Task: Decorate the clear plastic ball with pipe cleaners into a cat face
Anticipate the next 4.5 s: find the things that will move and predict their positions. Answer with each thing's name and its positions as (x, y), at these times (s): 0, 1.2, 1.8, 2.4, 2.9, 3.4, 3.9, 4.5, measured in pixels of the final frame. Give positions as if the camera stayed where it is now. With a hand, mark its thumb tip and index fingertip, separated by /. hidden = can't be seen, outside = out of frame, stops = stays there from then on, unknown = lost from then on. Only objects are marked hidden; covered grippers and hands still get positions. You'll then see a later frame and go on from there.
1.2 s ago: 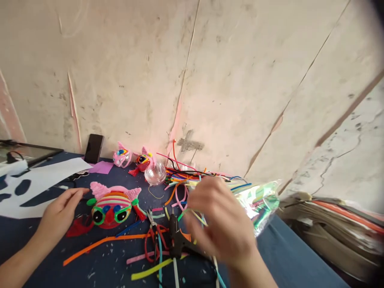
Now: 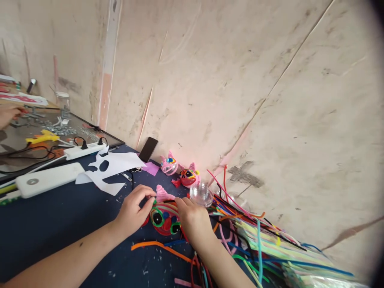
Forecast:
black pipe cleaner: (175, 202) (182, 207) (187, 209) (185, 207) (185, 210) (184, 209) stops
left hand: (151, 197)/(155, 197) (164, 216)/(173, 204) (165, 213)/(174, 200) (172, 228)/(181, 207) (170, 225)/(179, 207) (172, 228)/(180, 212) (172, 229)/(179, 214) (171, 231)/(179, 214)
right hand: (183, 204)/(178, 209) (187, 218)/(179, 210) (191, 214)/(182, 211) (190, 215)/(181, 211) (191, 214)/(182, 211) (191, 214)/(180, 209) (191, 215)/(180, 210) (190, 219)/(179, 209)

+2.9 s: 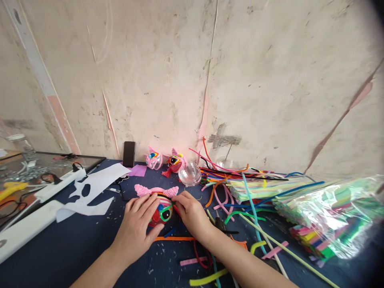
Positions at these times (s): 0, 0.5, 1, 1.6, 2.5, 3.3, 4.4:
pipe cleaner cat face ball with green eyes: (160, 208) (160, 209) (160, 209) (162, 208) (156, 214) stops
black pipe cleaner: (171, 200) (169, 200) (167, 199) (165, 199) (155, 204) stops
left hand: (159, 221)/(162, 200) (160, 223)/(163, 205) (159, 224)/(162, 208) (160, 227)/(164, 207) (147, 198)/(147, 196) (145, 208)/(146, 199) (147, 203)/(148, 198)
right hand: (178, 200)/(170, 201) (178, 201)/(167, 201) (177, 202)/(167, 201) (174, 207)/(161, 202) (167, 211)/(154, 210) (168, 216)/(152, 212) (166, 214)/(155, 213)

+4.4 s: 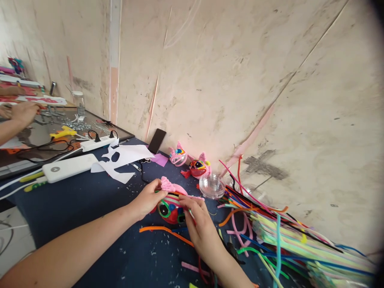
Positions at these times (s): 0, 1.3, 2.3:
pipe cleaner cat face ball with green eyes: (172, 205) (176, 199) (175, 196)
black pipe cleaner: (179, 197) (191, 196) (190, 196)
left hand: (170, 191)/(171, 187) (172, 185)/(170, 184) (169, 182)/(164, 184)
right hand: (187, 210)/(177, 203) (200, 202)/(193, 200) (198, 202)/(190, 198)

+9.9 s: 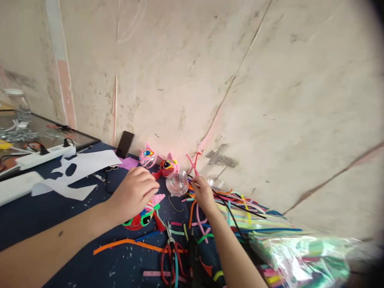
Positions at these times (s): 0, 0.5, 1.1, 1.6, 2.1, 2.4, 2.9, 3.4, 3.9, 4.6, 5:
pipe cleaner cat face ball with green eyes: (144, 214) (144, 214) (144, 214) (144, 214) (132, 210) (137, 207) stops
purple pipe cleaner: hidden (197, 190) (170, 215) (150, 197) (172, 210) (150, 200) (151, 200) (150, 199) (151, 201) (157, 196) (153, 201)
left hand: (158, 189)/(159, 191) (193, 187)/(191, 188) (148, 208)/(150, 218) (121, 187)/(127, 189) (126, 206)/(137, 200) (127, 206)/(138, 200) (126, 204)/(136, 198) (120, 197)/(130, 190) (126, 205)/(137, 199) (136, 234)/(142, 224) (136, 235)/(141, 230)
right hand: (193, 182)/(192, 184) (197, 189)/(193, 189) (184, 220)/(176, 200) (157, 197)/(151, 198) (146, 198)/(139, 199) (155, 202)/(149, 203) (158, 207)/(150, 201) (159, 208)/(150, 201) (159, 208)/(150, 201) (168, 202)/(158, 197) (165, 205)/(153, 200)

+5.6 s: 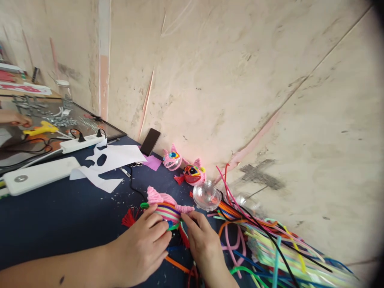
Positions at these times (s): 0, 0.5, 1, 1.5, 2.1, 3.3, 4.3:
pipe cleaner cat face ball with green eyes: (166, 213) (167, 212) (166, 211) (168, 215) (164, 211) (156, 211) (157, 211)
purple pipe cleaner: (181, 214) (179, 213) (177, 213) (184, 218) (175, 213) (174, 217) (170, 213)
left hand: (170, 250)/(173, 241) (169, 247)/(174, 237) (172, 246)/(178, 227) (172, 237)/(175, 224) (174, 245)/(176, 226) (176, 260)/(175, 228) (175, 260)/(174, 233)
right hand: (193, 223)/(180, 214) (187, 226)/(177, 215) (185, 224)/(174, 214) (188, 221)/(181, 218) (185, 227)/(176, 214) (193, 227)/(178, 220) (179, 219)/(170, 213)

